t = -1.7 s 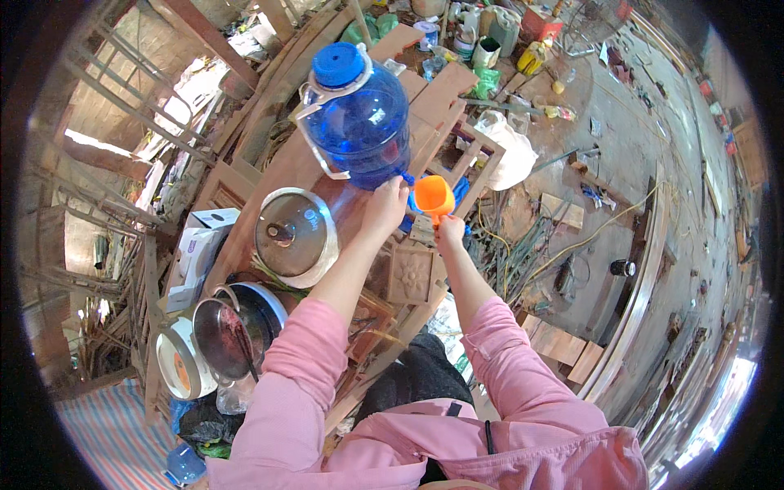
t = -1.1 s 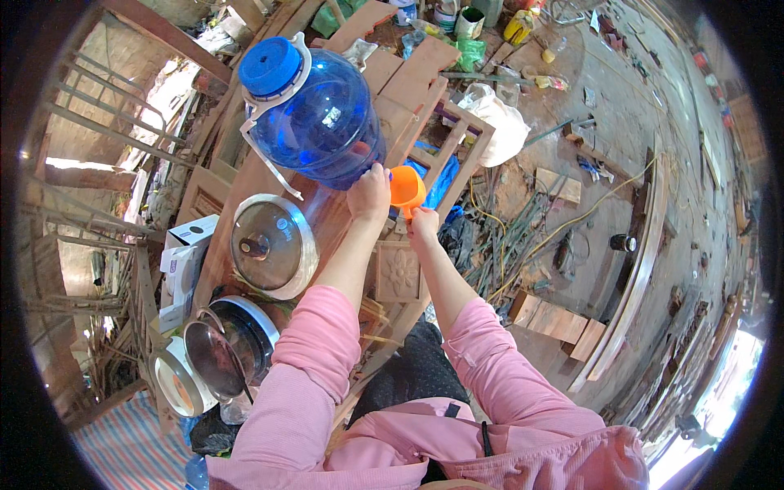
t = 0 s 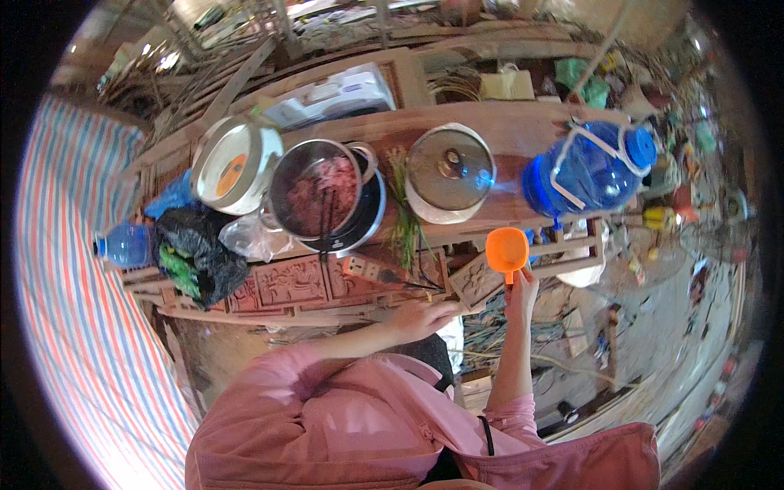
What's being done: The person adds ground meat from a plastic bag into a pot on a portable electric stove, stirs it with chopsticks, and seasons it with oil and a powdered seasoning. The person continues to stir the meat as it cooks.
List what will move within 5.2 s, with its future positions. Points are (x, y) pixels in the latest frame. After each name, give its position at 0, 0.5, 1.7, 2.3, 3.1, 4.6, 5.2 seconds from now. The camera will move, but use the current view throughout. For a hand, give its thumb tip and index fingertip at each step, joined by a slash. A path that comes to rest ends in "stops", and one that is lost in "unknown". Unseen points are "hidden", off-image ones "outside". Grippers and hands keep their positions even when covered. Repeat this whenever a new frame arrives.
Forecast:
orange plastic mug: (507, 250) (362, 146) (402, 144) (518, 205) (652, 138) (638, 142) (638, 142)
pair of black chopsticks: (326, 224) (326, 224) (326, 224) (326, 224) (326, 224) (320, 212) (344, 207)
left hand: (449, 321)/(453, 308) (327, 317)/(329, 308) (295, 307)/(296, 297) (310, 314)/(314, 304) (329, 313)/(330, 303) (285, 211)/(289, 213) (284, 212)/(289, 219)
right hand: (517, 264)/(508, 265) (392, 145)/(400, 147) (414, 166)/(411, 166) (511, 218)/(504, 218) (672, 165)/(684, 151) (319, 216)/(319, 208) (333, 213)/(337, 209)

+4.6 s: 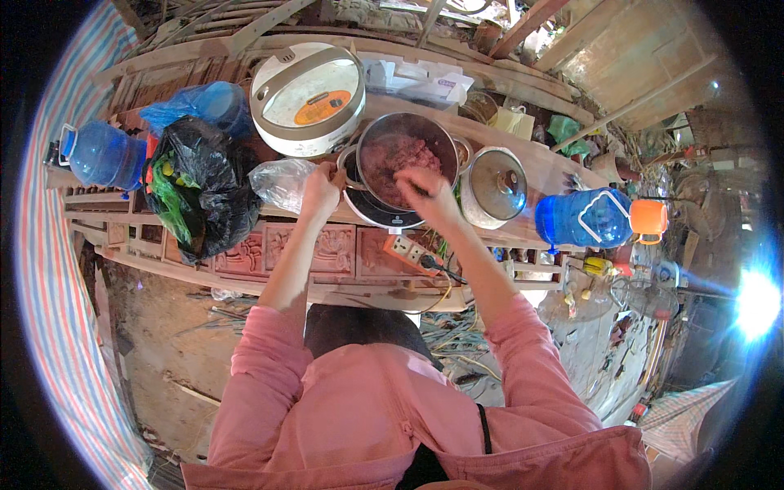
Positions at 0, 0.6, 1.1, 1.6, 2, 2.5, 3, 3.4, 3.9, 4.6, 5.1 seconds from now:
pair of black chopsticks: (413, 185) (440, 189) (452, 152) (444, 178) (455, 163) (454, 175) (419, 177) (411, 186) (414, 193) (410, 191) (422, 174)
left hand: (342, 170)/(340, 173) (342, 170)/(341, 179) (339, 170)/(340, 178) (341, 170)/(340, 177) (341, 169)/(341, 179) (342, 171)/(340, 178) (342, 169)/(337, 179) (333, 184)/(331, 194) (336, 185)/(331, 194) (337, 182)/(335, 193) (337, 179)/(337, 188)
right hand: (406, 189)/(406, 181) (423, 190)/(423, 188) (448, 160)/(451, 157) (440, 168)/(439, 168) (448, 171)/(449, 167) (443, 165)/(443, 168) (421, 180)/(420, 175) (416, 190)/(414, 184) (407, 199)/(407, 195) (412, 195)/(412, 190) (421, 186)/(420, 185)

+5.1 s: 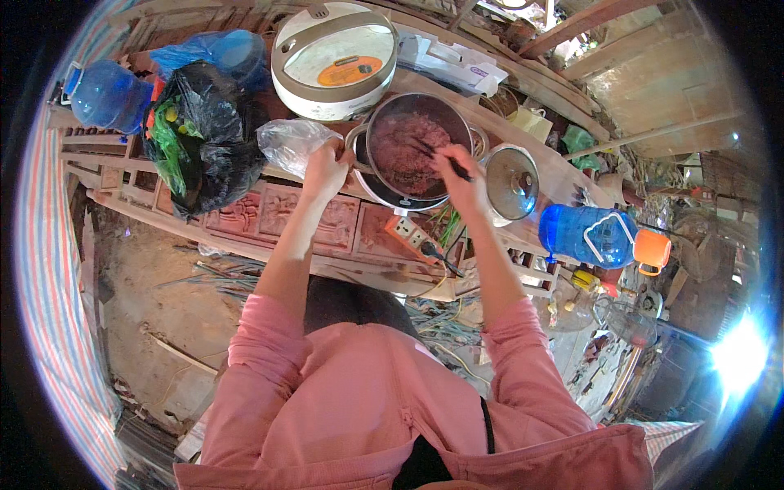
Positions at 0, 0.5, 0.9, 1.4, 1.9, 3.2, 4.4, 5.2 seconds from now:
pair of black chopsticks: (441, 159) (469, 172) (453, 182) (439, 149) (475, 158) (464, 173) (443, 153) (460, 162)
right hand: (438, 171)/(437, 170) (450, 163)/(450, 160) (442, 173)/(441, 174) (447, 158)/(447, 153) (458, 148)/(456, 147) (459, 156)/(457, 158) (446, 157)/(447, 154) (444, 160)/(443, 158)

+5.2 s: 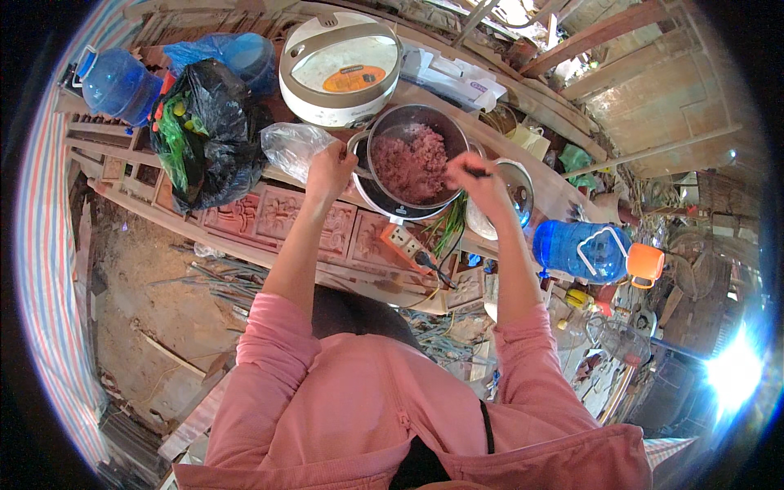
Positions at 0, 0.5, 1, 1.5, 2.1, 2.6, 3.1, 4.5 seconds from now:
pair of black chopsticks: (457, 173) (427, 173) (464, 184) (421, 178) (421, 179) (454, 178) (454, 180) (429, 188)
right hand: (441, 171)/(440, 169) (432, 176)/(434, 177) (446, 171)/(444, 172) (430, 184)/(430, 176) (430, 176)/(428, 173) (449, 182)/(449, 179) (453, 175)/(453, 176) (431, 189)/(432, 188)

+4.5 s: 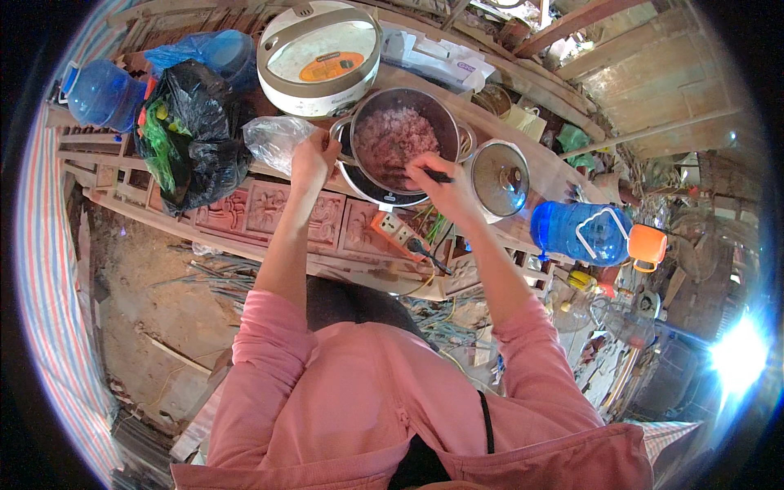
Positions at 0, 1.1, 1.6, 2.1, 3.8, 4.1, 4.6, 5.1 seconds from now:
pair of black chopsticks: (416, 173) (447, 143) (451, 156) (424, 144) (435, 159) (421, 168) (408, 182) (408, 182)
left hand: (336, 141)/(333, 149) (337, 141)/(332, 148) (337, 141)/(333, 147) (336, 140)/(332, 146) (337, 142)/(334, 149) (343, 141)/(336, 142) (194, 143)/(190, 133) (198, 125)/(184, 116)
right hand: (419, 174)/(419, 173) (444, 151)/(443, 152) (445, 152)/(446, 149) (416, 141)/(419, 138) (432, 163)/(432, 163) (424, 166)/(427, 162) (454, 198)/(440, 177) (432, 241)/(425, 220)

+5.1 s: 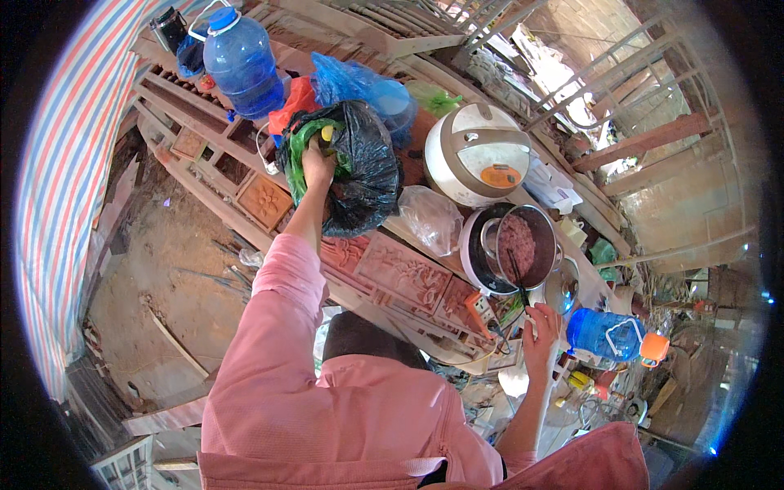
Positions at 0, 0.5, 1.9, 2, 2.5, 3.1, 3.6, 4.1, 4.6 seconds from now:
small clear bottle with yellow label: (326, 143) (343, 193) (486, 372) (493, 372) (509, 332) (512, 318) (531, 341) (607, 409) (524, 274)
yellow bottle cap: (327, 132) (346, 174) hidden hidden (557, 341) (577, 338) (594, 358) (607, 353) (573, 357)
left hand: (331, 154)/(319, 137) (362, 205)/(334, 171) (458, 392)/(495, 362) (467, 395)/(502, 364) (490, 350)/(511, 315) (495, 339)/(513, 302) (510, 365)/(536, 336) (566, 424)/(604, 389) (516, 298)/(530, 258)
right hand: (530, 325)/(531, 310) (447, 267)/(456, 247) (527, 385)/(522, 383) (532, 388)/(525, 387) (545, 358)/(554, 329) (550, 344)/(555, 331) (555, 367)/(561, 370) (581, 351)/(598, 355) (548, 358)/(566, 355)

